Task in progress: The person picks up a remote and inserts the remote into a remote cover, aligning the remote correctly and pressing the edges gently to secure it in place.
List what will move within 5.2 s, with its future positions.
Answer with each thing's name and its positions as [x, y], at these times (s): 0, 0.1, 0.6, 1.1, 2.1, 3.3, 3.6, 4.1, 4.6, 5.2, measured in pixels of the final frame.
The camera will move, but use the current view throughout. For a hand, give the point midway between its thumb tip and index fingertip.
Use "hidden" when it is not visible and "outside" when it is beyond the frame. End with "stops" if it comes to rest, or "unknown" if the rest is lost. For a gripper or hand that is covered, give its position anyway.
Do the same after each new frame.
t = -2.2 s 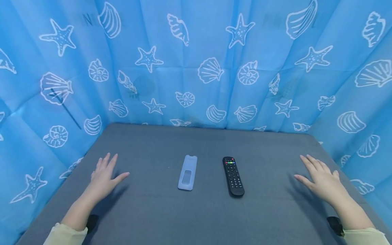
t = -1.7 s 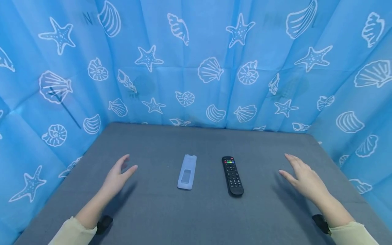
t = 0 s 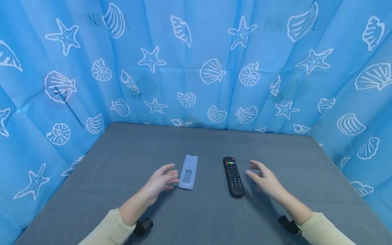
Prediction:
left hand: [178, 169] [180, 169] [188, 171] [196, 173] [205, 178] [224, 180] [229, 179] [234, 179] [236, 178] [232, 178]
right hand: [251, 166] [250, 166] [248, 166] [247, 168] [245, 170] [243, 174] [243, 174] [242, 175] [242, 175] [241, 172]

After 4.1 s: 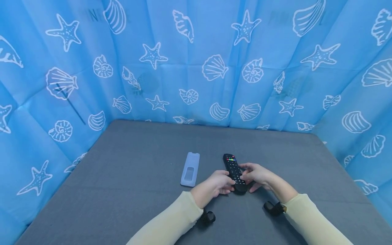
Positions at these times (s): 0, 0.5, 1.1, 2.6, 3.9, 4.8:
black remote control: [235, 174] [236, 172] [234, 170] [215, 151] [211, 146] [210, 142]
left hand: [236, 177] [238, 176] [234, 176] [213, 158] [208, 154] [206, 151]
right hand: [244, 173] [245, 173] [243, 170] [227, 149] [224, 145] [222, 143]

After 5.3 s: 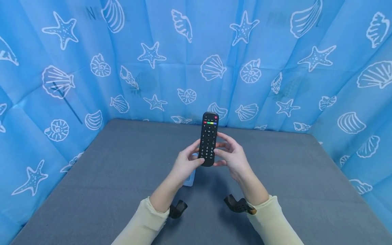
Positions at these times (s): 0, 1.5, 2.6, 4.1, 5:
black remote control: [208, 140] [209, 145] [214, 149] stops
left hand: [206, 147] [212, 155] [215, 160] stops

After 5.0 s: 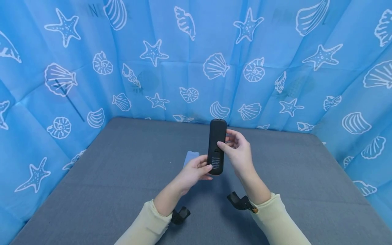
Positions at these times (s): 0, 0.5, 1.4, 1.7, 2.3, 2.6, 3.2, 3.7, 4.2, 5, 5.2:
black remote control: [217, 147] [216, 146] [215, 144] [215, 144] [217, 144] [222, 142] [224, 147] [224, 149] [224, 151] stops
translucent silicone remote cover: [190, 157] [190, 157] [190, 157] [190, 157] [190, 157] [190, 157] [190, 157] [190, 157] [189, 169] stops
left hand: [217, 162] [217, 161] [215, 160] [212, 159] [212, 159] [207, 158] [188, 153] [188, 158] [189, 162] stops
right hand: [226, 136] [224, 137] [221, 142] [221, 142] [224, 142] [228, 142] [230, 146] [230, 148] [229, 149] stops

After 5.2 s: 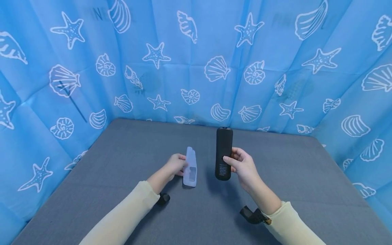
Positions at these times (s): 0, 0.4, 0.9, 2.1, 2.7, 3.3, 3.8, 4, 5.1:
black remote control: [224, 154] [222, 157] [218, 161] [207, 173] [207, 175] [206, 174] [208, 172] stops
translucent silicone remote cover: [190, 167] [192, 162] [191, 155] [191, 143] stops
left hand: [191, 162] [192, 158] [190, 151] [190, 144] [191, 144] [192, 147] [189, 148] stops
right hand: [229, 153] [227, 154] [226, 154] [214, 168] [214, 170] [210, 167] [212, 165] stops

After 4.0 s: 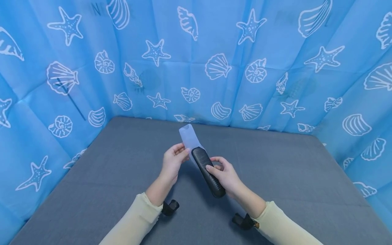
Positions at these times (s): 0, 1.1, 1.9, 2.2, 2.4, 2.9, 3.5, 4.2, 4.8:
black remote control: [208, 171] [208, 170] [210, 172] [210, 170] [212, 171] [215, 164] [212, 146] [214, 142] [217, 145]
translucent silicone remote cover: [192, 143] [190, 143] [191, 145] [190, 145] [190, 146] [186, 149] [183, 145] [186, 146] [189, 149]
left hand: [192, 147] [191, 149] [196, 155] [197, 155] [198, 156] [197, 155] [194, 147] [198, 146] [201, 149]
right hand: [212, 164] [211, 161] [213, 161] [212, 160] [212, 160] [222, 152] [234, 142] [227, 142] [226, 143]

